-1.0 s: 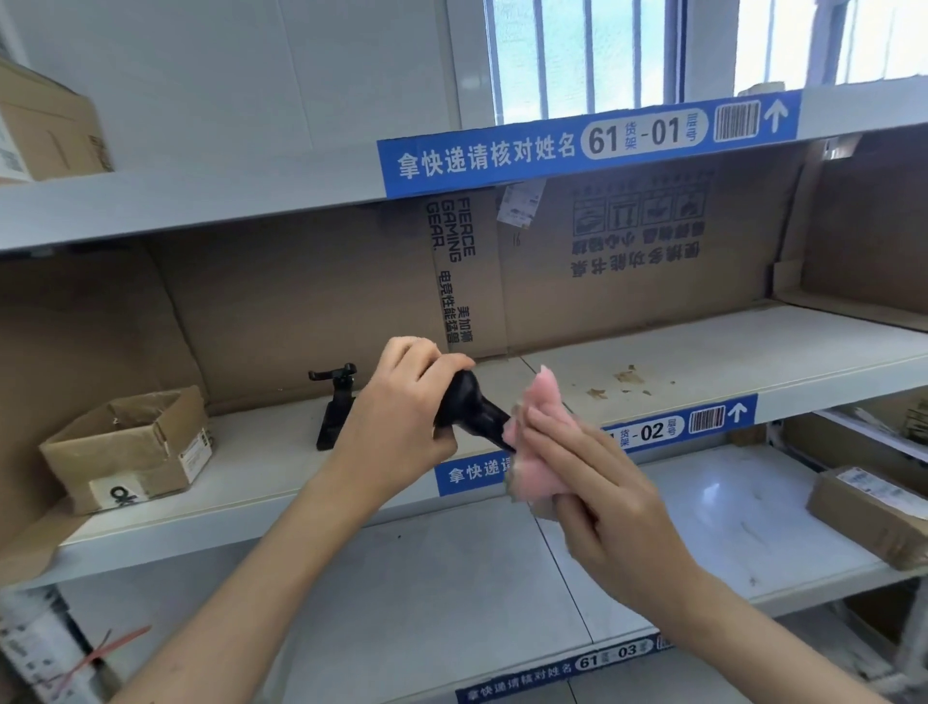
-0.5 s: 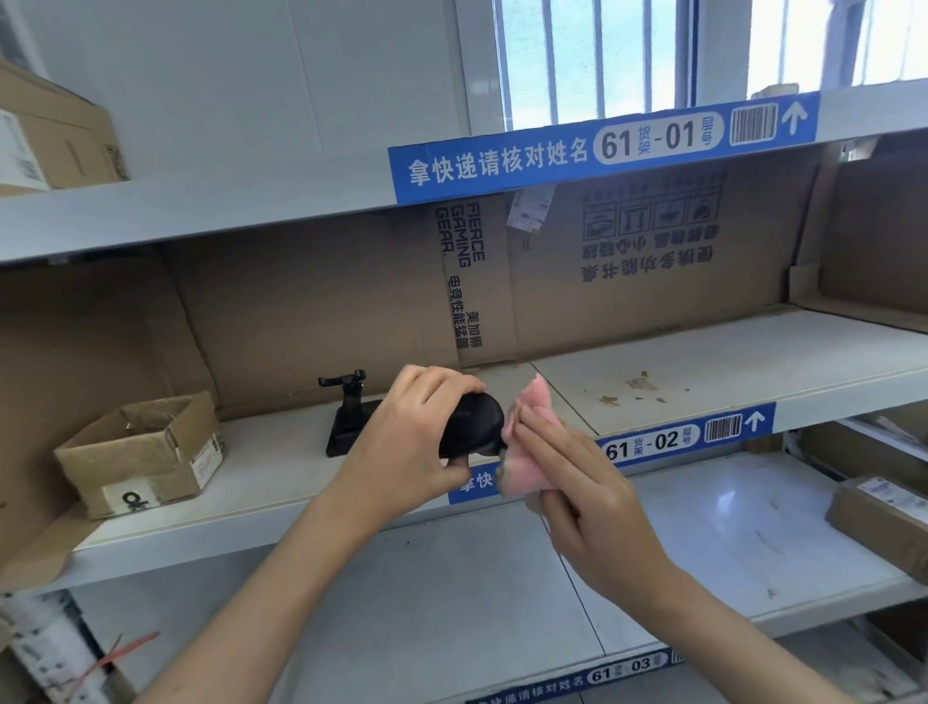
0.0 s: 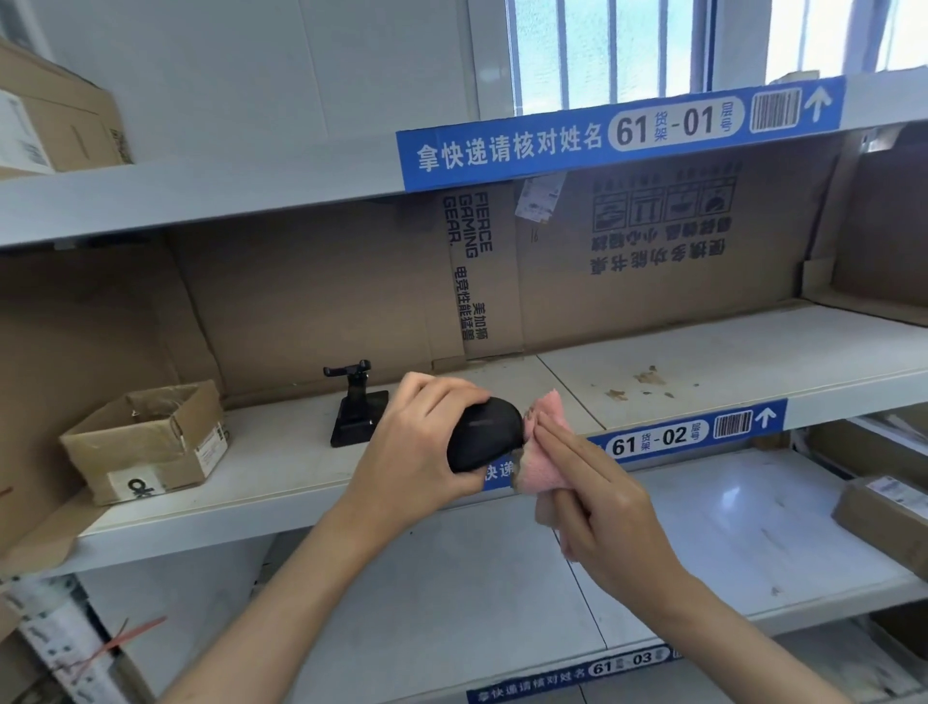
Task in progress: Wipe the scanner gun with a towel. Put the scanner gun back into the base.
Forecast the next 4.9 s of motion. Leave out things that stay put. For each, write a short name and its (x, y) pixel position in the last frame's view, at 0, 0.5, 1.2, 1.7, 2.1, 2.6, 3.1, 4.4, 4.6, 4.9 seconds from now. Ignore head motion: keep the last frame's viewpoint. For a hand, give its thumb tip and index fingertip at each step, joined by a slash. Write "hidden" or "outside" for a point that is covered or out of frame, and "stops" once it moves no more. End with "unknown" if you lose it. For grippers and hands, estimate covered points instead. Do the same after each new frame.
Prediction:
black scanner gun: (484, 435) (494, 437) (491, 418) (468, 418) (433, 429) (409, 433) (368, 410) (337, 383) stops
pink towel: (541, 450) (559, 432) (551, 451) (546, 435) (540, 422) (514, 400) (557, 418) stops
left hand: (478, 464)/(482, 402) (495, 473)/(491, 403) (501, 453)/(494, 382) (470, 452)/(476, 375) (421, 452)/(439, 386) (384, 443)/(421, 383) (351, 412)/(386, 361) (304, 388)/(339, 335) (317, 409)/(336, 339) (307, 408)/(331, 339)
right hand: (564, 474)/(539, 422) (577, 469)/(555, 426) (584, 485)/(543, 447) (573, 471)/(540, 416) (557, 443)/(536, 413) (526, 399)/(508, 393) (416, 406)/(416, 376) (351, 425)/(342, 373) (365, 447)/(338, 386) (363, 450)/(336, 387)

